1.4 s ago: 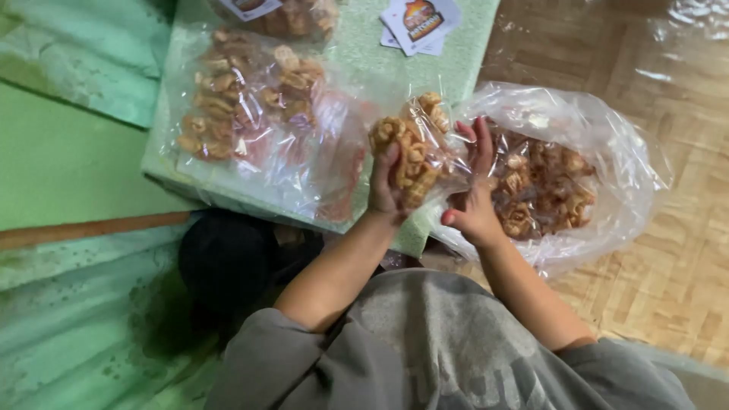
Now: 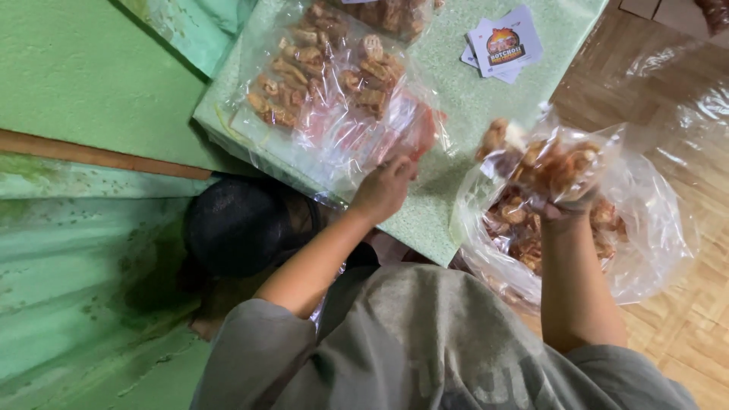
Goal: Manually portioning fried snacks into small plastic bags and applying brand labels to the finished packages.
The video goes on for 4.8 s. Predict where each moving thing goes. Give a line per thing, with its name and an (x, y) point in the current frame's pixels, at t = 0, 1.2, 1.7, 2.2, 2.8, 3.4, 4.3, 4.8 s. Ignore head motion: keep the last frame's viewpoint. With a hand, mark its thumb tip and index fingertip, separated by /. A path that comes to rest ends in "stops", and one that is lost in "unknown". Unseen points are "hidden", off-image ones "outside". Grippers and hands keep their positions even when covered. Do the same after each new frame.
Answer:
white brand label: (505, 43) (505, 43) (505, 43) (505, 43) (505, 43) (505, 43) (507, 36) (482, 24)
bunch of small snack packets: (547, 162) (405, 147) (332, 119) (329, 145) (335, 132) (329, 120) stops
left hand: (405, 186)/(413, 174) (402, 180)/(431, 136) (409, 204)/(440, 163) (329, 173)/(351, 99) (342, 162)/(367, 120) (419, 77)/(420, 58) (450, 72)/(450, 65) (452, 45)/(454, 19)
right hand: (568, 170)/(561, 153) (416, 174)/(418, 147) (318, 145)/(332, 107) (329, 175)/(347, 107) (336, 154)/(342, 111) (487, 83)/(495, 72) (482, 64)/(489, 51) (478, 49)/(489, 38)

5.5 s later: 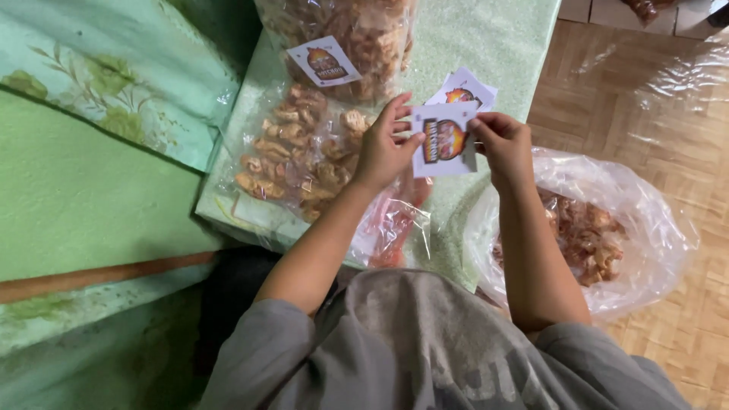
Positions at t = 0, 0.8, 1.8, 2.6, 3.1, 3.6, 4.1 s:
white brand label: (444, 139) (486, 200) (308, 150) (316, 143) stops
left hand: (424, 140)/(414, 101) (427, 207)/(425, 202) (408, 226)/(414, 193) (345, 156)/(348, 125) (351, 163)/(355, 132) (366, 206)/(367, 158) (367, 200)/(366, 154)
right hand: (471, 122)/(472, 120) (505, 190)/(508, 189) (366, 146)/(340, 147) (412, 144)/(386, 143) (403, 134)/(389, 130) (402, 153)/(372, 163) (380, 179)/(352, 201)

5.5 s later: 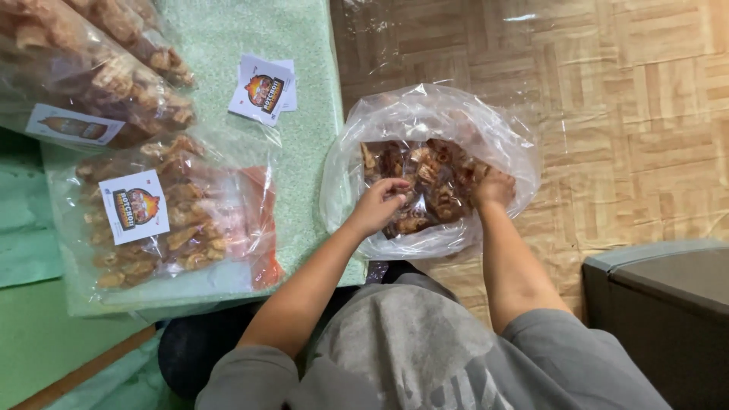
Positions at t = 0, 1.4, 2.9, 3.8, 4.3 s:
bunch of small snack packets: hidden (414, 203) (350, 197) (316, 166) (347, 165)
left hand: (404, 200)/(409, 184) (407, 225)/(407, 201) (347, 214)/(335, 188) (235, 243)/(215, 200) (261, 217)/(248, 204)
right hand: (469, 179)/(489, 174) (423, 194)/(400, 164) (386, 190)/(361, 162) (337, 187)/(316, 143) (365, 149)/(347, 153)

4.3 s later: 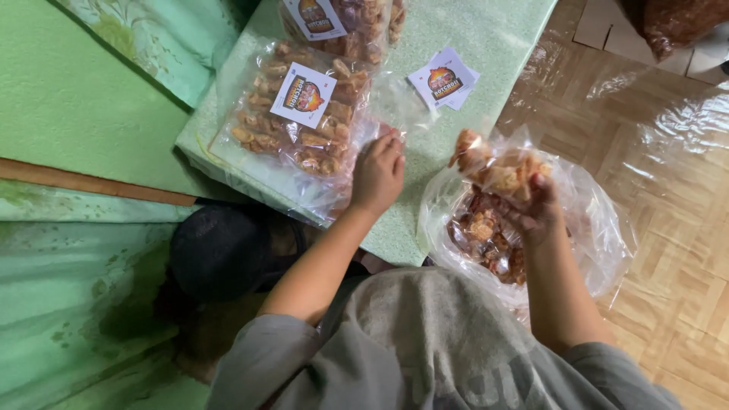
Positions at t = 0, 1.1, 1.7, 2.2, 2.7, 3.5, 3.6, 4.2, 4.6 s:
bunch of small snack packets: (499, 167) (450, 152) (399, 154) (383, 130) (369, 117) (375, 125) stops
left hand: (402, 161)/(400, 145) (361, 185)/(364, 125) (364, 190)/(383, 144) (369, 214)/(401, 177) (355, 222)/(388, 181) (378, 169)/(378, 158) (381, 174)/(380, 162) (499, 203)/(508, 201) (489, 228)/(483, 205)
right hand: (531, 163)/(510, 157) (440, 164)/(463, 138) (383, 185)/(401, 143) (382, 150)/(399, 115) (369, 125)/(393, 109) (399, 172)/(405, 124) (417, 175)/(418, 148) (493, 231)/(505, 214) (492, 239)/(493, 227)

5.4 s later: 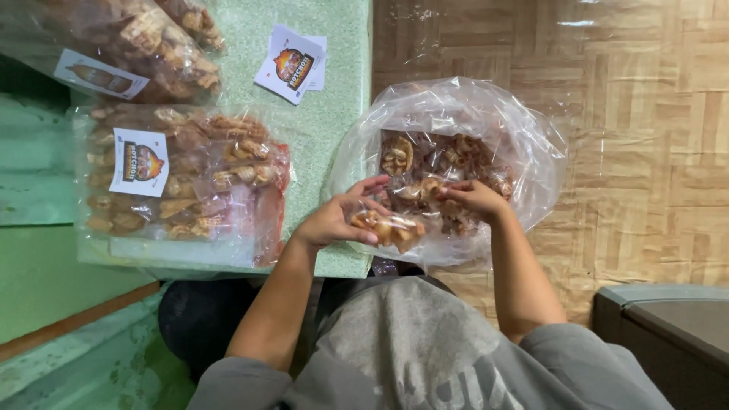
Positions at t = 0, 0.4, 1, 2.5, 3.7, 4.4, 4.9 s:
bunch of small snack packets: (385, 224) (375, 217) (303, 198) (309, 246) (338, 218) (251, 209) (221, 222)
left hand: (377, 244)/(387, 211) (360, 241)/(370, 210) (274, 204)/(286, 191) (329, 279)/(295, 247) (267, 233)/(263, 210) (243, 254)/(208, 220) (272, 251)/(268, 226)
right hand: (441, 193)/(440, 196) (435, 148)/(420, 146) (402, 153)/(415, 154) (341, 268)/(325, 204) (365, 187)/(337, 184) (267, 233)/(251, 188) (246, 249)/(227, 222)

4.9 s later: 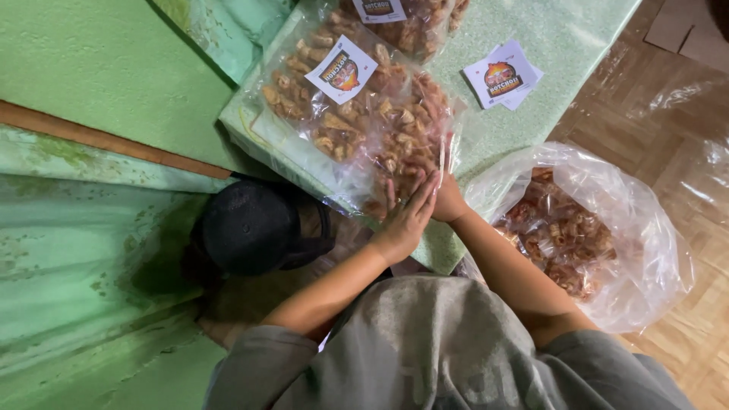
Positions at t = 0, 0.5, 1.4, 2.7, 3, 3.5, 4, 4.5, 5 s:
clear packaging bag of snack packets: (359, 114) (356, 111) (358, 109) (347, 103) (343, 109) (347, 106) (344, 110) stops
bunch of small snack packets: (410, 159) (389, 156) (382, 176) (382, 176) (382, 176) (382, 176) hidden hidden hidden
left hand: (421, 208)/(438, 186) (427, 217)/(449, 180) (421, 137)/(434, 117) (418, 130)/(434, 104) (416, 134)/(431, 108) (376, 210)/(409, 171) (381, 211)/(408, 179) (385, 210)/(411, 178) (389, 216)/(409, 175)
right hand: (398, 193)/(402, 162) (392, 172)/(384, 145) (445, 160)/(448, 149) (477, 120)/(442, 126) (454, 98)/(411, 116) (456, 147)/(410, 171) (435, 138)/(389, 161) (427, 143)/(380, 175) (420, 133)/(379, 171)

